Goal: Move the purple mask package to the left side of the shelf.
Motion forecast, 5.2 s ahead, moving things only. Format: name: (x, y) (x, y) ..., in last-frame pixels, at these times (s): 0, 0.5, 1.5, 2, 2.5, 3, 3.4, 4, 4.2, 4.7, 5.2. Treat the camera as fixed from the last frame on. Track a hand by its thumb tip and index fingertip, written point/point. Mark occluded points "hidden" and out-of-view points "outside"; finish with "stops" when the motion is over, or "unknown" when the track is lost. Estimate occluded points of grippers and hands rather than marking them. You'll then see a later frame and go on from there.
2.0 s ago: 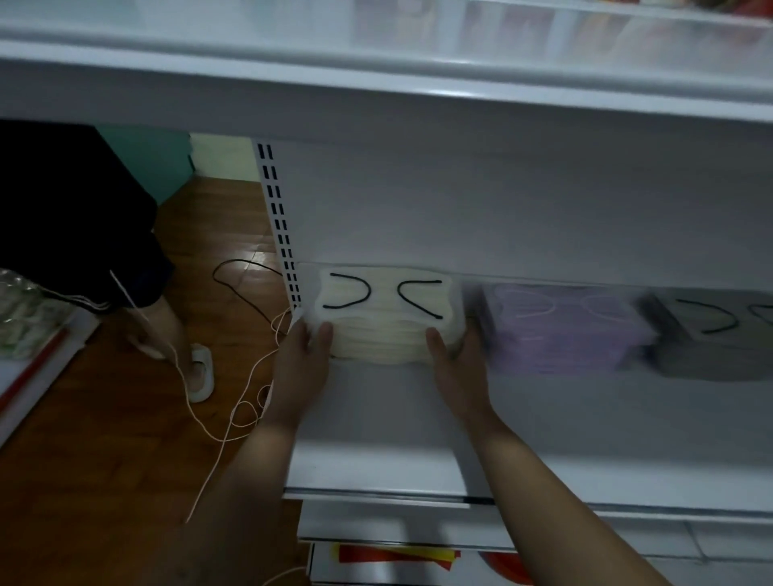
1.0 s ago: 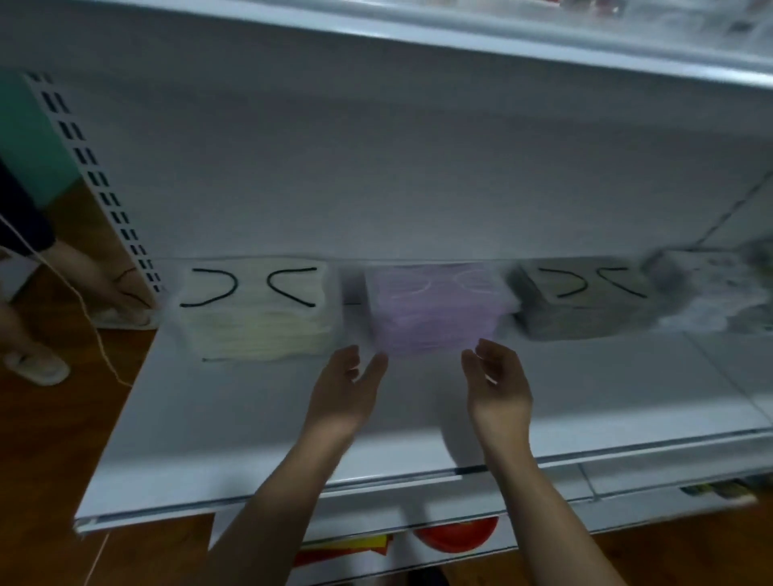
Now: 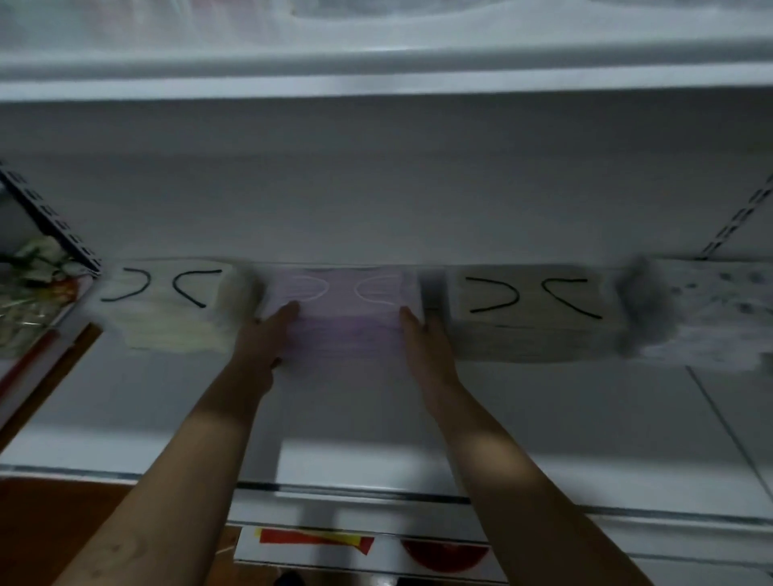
cream-white mask stack with black ear loops: (173, 304) (173, 304) (173, 304) (170, 305) (168, 310) (158, 310) (153, 307) (172, 308) (177, 308) (170, 310) (169, 313)
left hand: (302, 299)/(294, 310) (257, 353)/(231, 364) (94, 276)/(108, 299) (121, 288)/(133, 300) (131, 292)/(125, 296) (118, 305)/(131, 301) (104, 330)/(114, 279) (133, 350)/(108, 286) (145, 349)/(118, 286) (135, 337)/(109, 297) (109, 334)/(50, 313)
right hand: (403, 309)/(410, 316) (356, 375)/(374, 350) (193, 281)/(251, 305) (179, 285)/(201, 302) (178, 303)/(203, 315) (178, 315)/(182, 322) (171, 328)/(211, 295) (190, 349)/(255, 296) (190, 354)/(245, 304) (193, 349)/(247, 301) (170, 362)/(238, 332)

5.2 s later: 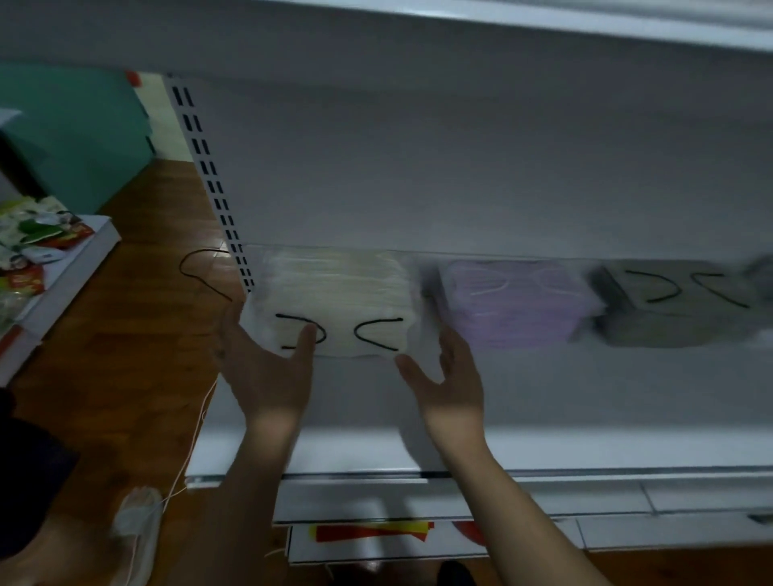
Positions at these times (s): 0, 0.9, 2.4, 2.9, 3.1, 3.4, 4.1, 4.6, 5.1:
purple mask stack: (518, 303) (518, 303) (544, 336) (520, 305) (515, 298) (514, 299) (529, 301) (529, 297) (561, 307)
left hand: (311, 327)/(238, 303) (502, 275)/(465, 291) (528, 350)/(487, 314) (489, 330)/(455, 289) (493, 327)/(436, 275) (490, 339)/(450, 298) (519, 334)/(444, 303) (496, 342)/(446, 314) (505, 368)/(450, 345)
right hand: (399, 355)/(443, 323) (583, 296)/(571, 307) (571, 355)/(571, 335) (545, 330)/(571, 287) (537, 328)/(570, 281) (540, 336)/(575, 293) (552, 363)/(596, 336) (491, 306)/(486, 279) (554, 319)/(552, 277)

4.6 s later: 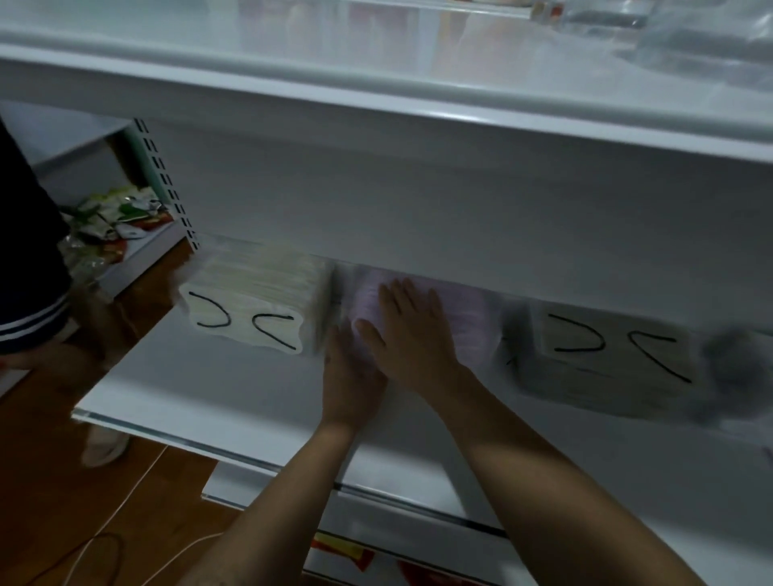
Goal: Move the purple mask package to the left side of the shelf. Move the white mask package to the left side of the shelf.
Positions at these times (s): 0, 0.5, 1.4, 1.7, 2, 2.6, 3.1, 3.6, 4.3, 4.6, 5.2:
purple mask stack: (423, 320) (418, 329) (497, 362) stops
grey-beige mask stack with black ear loops: (609, 360) (609, 360) (609, 360) (609, 360) (608, 361) (601, 363) (600, 367) (591, 361) (587, 366) (605, 369) (612, 370)
left hand: (384, 359)/(345, 323) (378, 385)/(332, 351) (561, 357)/(542, 364) (591, 338)/(554, 345) (590, 345)/(556, 352) (583, 345)/(566, 351) (584, 398)/(546, 340) (580, 394)/(516, 320) (568, 390)/(539, 364) (584, 393)/(524, 348) (363, 418)/(307, 407)
right hand: (363, 318)/(389, 296) (413, 340)/(437, 302) (712, 411)/(697, 421) (704, 360)/(674, 378) (669, 353)/(664, 370) (668, 364)/(663, 372) (672, 414)/(704, 372) (643, 409)/(699, 364) (649, 393)/(676, 385) (649, 420)/(733, 383) (506, 459)/(504, 431)

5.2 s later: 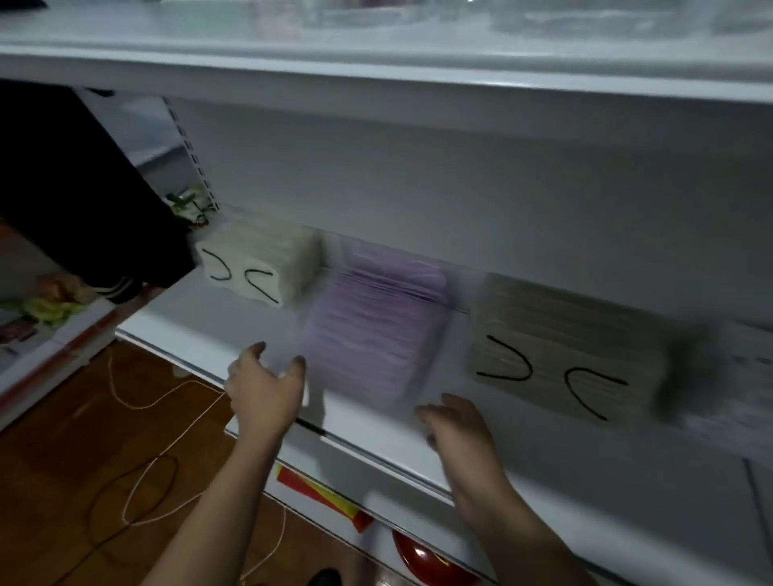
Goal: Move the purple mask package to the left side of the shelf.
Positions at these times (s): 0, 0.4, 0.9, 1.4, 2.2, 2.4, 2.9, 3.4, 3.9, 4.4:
purple mask stack: (376, 326) (376, 326) (373, 282) (392, 291) (397, 291) (393, 286) (391, 285) (393, 290) (384, 294) (381, 295)
left hand: (299, 354)/(260, 341) (311, 311)/(299, 330) (296, 283)/(298, 279) (350, 289)/(328, 268) (362, 299)/(343, 253) (357, 302)/(359, 269) (347, 307)/(336, 263) (358, 312)/(331, 260) (351, 294)/(337, 275) (350, 291)/(336, 281)
right hand: (412, 406)/(432, 389) (397, 364)/(403, 370) (404, 307)/(397, 316) (397, 306)/(443, 296) (396, 312)/(446, 290) (398, 311)/(436, 285) (389, 312)/(444, 290) (381, 320)/(454, 295) (379, 310)/(440, 314) (378, 314)/(442, 309)

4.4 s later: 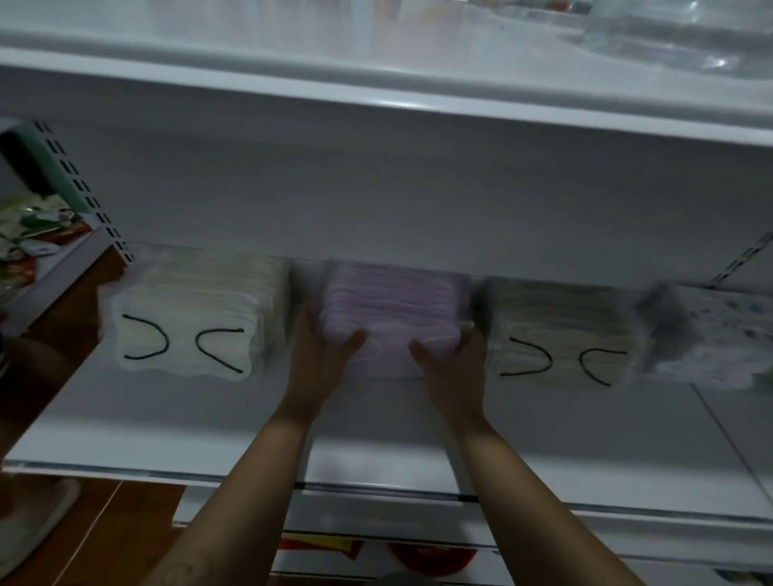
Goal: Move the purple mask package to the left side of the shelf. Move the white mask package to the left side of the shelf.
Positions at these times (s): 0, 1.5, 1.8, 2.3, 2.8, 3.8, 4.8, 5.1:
left hand: (372, 326)/(335, 315) (354, 328)/(328, 320) (360, 337)/(326, 325) (371, 340)/(332, 323) (372, 343)/(333, 314) (364, 373)/(300, 329) (289, 417)/(276, 405) (181, 394)/(153, 382)
right hand: (407, 344)/(458, 322) (430, 342)/(461, 334) (425, 345)/(458, 340) (416, 351)/(441, 332) (418, 348)/(451, 333) (413, 391)/(459, 339) (342, 449)/(333, 439) (257, 403)/(269, 382)

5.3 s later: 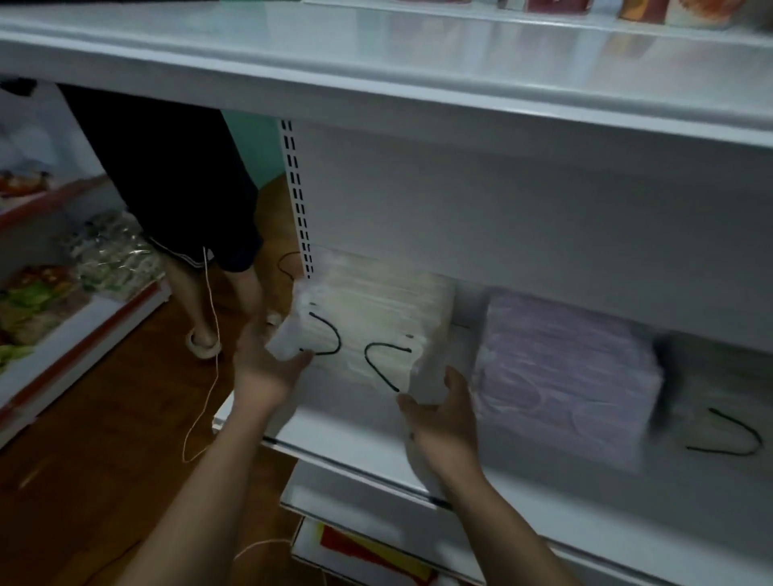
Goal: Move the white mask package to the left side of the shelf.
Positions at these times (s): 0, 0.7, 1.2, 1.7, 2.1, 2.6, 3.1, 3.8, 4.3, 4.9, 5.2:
left hand: (312, 349)/(261, 315) (329, 341)/(306, 318) (332, 356)/(289, 329) (495, 449)/(487, 449) (525, 422)/(509, 420) (564, 449)/(561, 457) (685, 489)/(682, 487) outside outside outside outside
right hand: (402, 391)/(446, 360) (404, 364)/(452, 337) (403, 382)/(458, 351) (596, 492)/(589, 487) (618, 458)/(611, 453) (648, 477)/(633, 464) (717, 517)/(699, 508) outside outside outside outside

